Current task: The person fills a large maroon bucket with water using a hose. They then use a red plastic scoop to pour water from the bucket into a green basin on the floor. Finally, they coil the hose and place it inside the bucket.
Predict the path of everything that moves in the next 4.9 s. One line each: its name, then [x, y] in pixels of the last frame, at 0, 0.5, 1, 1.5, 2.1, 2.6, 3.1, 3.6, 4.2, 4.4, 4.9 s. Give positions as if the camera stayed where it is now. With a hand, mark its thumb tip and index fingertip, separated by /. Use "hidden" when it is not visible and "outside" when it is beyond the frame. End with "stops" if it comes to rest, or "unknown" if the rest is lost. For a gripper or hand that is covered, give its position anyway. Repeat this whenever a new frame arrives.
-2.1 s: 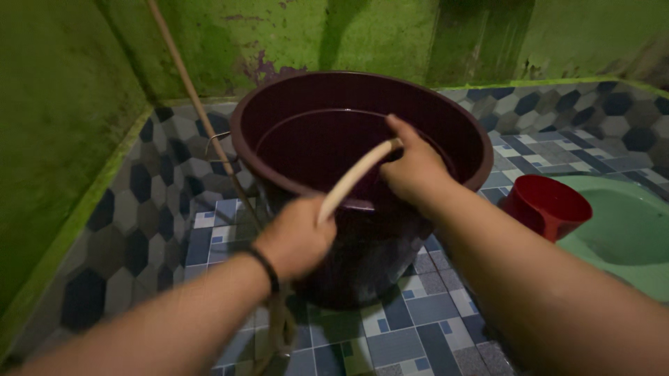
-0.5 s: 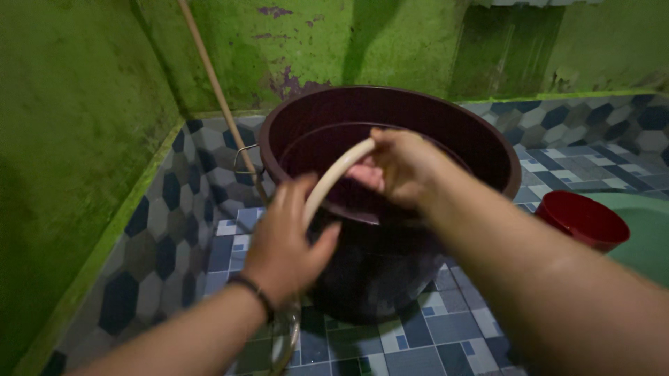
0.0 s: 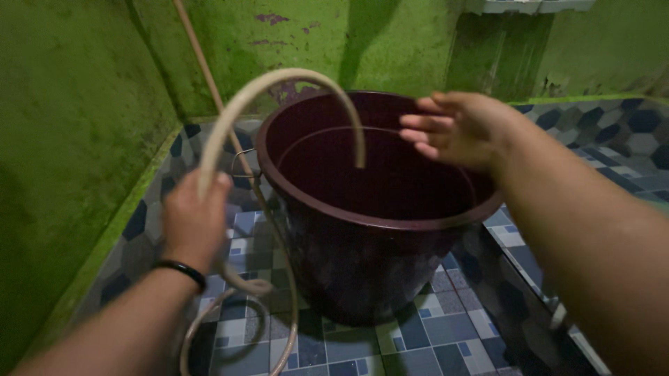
beige rubber hose: [222, 131] [153, 56] [176, 136] [180, 123] [208, 134] [222, 171] [438, 121] [464, 187] [423, 243] [383, 254] [371, 197]
left hand: [220, 179]/[219, 186] [161, 84]/[170, 116] outside outside outside outside/[269, 3] [427, 157]/[431, 133] [383, 252]/[383, 246] [149, 298]/[146, 296] [124, 288]/[121, 285] [194, 133]/[187, 127]
right hand: [436, 94]/[416, 104] [425, 162]/[418, 167] [291, 254]/[285, 220] [254, 266]/[272, 195] [245, 221]/[253, 204] [401, 63]/outside [465, 78]/[459, 88] outside [632, 17]/[606, 25] [580, 53]/[557, 56] [572, 76]/[547, 82]

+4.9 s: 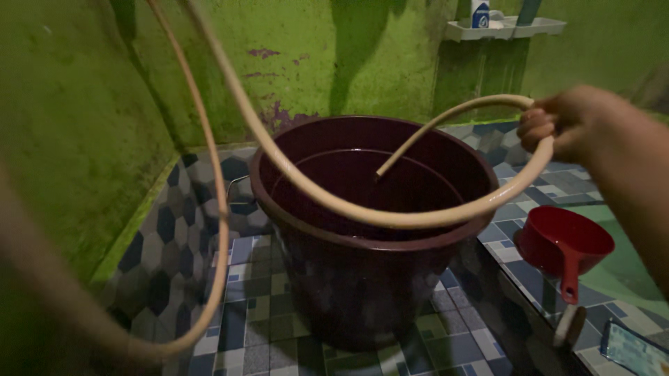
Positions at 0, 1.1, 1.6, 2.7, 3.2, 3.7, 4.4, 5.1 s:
beige rubber hose: [366, 216] [406, 202] [391, 178] [391, 255] [408, 207] [405, 190] [328, 178] [311, 194]
left hand: [201, 163]/[194, 158] [454, 117]/[446, 102] [451, 230]/[450, 171] [247, 216]/[248, 221] [301, 139]/[303, 156] [322, 134]/[270, 151] [395, 174]/[394, 184] [382, 216]/[374, 211]
right hand: [547, 99]/[525, 104] [490, 134]/[462, 146] [458, 146]/[441, 158] [470, 186]/[469, 192] [491, 180]/[486, 186] [457, 146]/[453, 171] [394, 209]/[394, 161] [418, 219]/[416, 216]

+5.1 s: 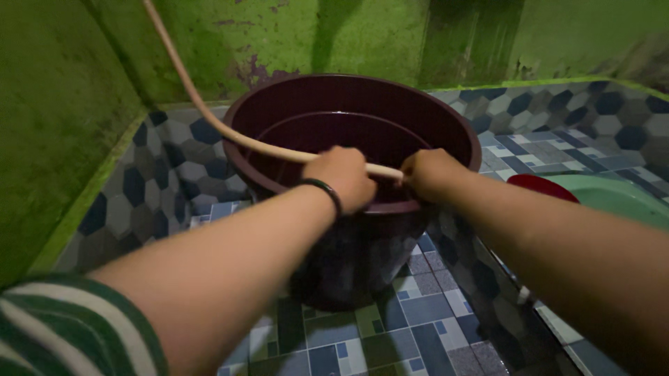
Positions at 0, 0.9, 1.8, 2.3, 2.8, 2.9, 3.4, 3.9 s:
beige rubber hose: [287, 156] [251, 147] [230, 138] [231, 144] [240, 170] [242, 169] [236, 157] [228, 148]
large maroon bucket: [348, 192] [348, 192] [340, 191] [325, 205] [325, 197] [327, 196] [318, 197] [305, 191]
left hand: [364, 181]/[356, 175] [340, 194]/[331, 202] [294, 201]/[288, 207] [251, 215]/[247, 216] [376, 194]/[380, 224] [376, 195]/[377, 229] [336, 235]/[327, 251] [295, 199]/[293, 207]
right hand: [402, 185]/[399, 182] [349, 190]/[357, 199] [324, 246]/[331, 231] [260, 247]/[272, 241] [377, 196]/[388, 190] [381, 195]/[394, 189] [352, 186]/[366, 195] [328, 165]/[344, 174]

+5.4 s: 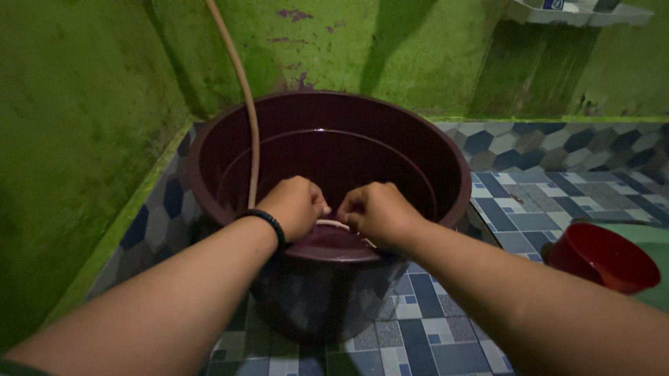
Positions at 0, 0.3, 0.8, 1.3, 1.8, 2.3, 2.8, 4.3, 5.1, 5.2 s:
left hand: [326, 209]/[321, 216] [321, 195]/[316, 206] [289, 126]/[285, 135] outside outside outside outside [385, 201]/[378, 201] [345, 190]/[343, 184] [350, 188]/[350, 187]
right hand: [345, 217]/[341, 217] [329, 205]/[330, 204] [296, 132]/[301, 133] outside outside outside outside [388, 207]/[382, 201] [399, 199]/[401, 189] [395, 204]/[388, 174]

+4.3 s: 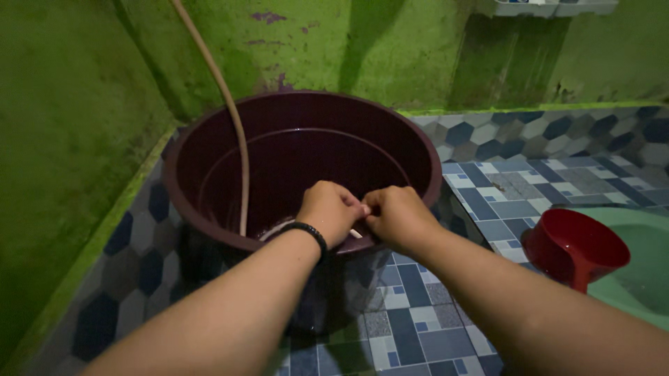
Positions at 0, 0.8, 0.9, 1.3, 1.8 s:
left hand: [364, 211]/[357, 211] [325, 202]/[323, 196] [329, 200]/[330, 198] [320, 207]/[323, 198] [330, 194]/[331, 187]
right hand: [367, 217]/[362, 211] [378, 208]/[381, 198] [374, 214]/[365, 185] [378, 215]/[357, 181] [370, 198]/[379, 190]

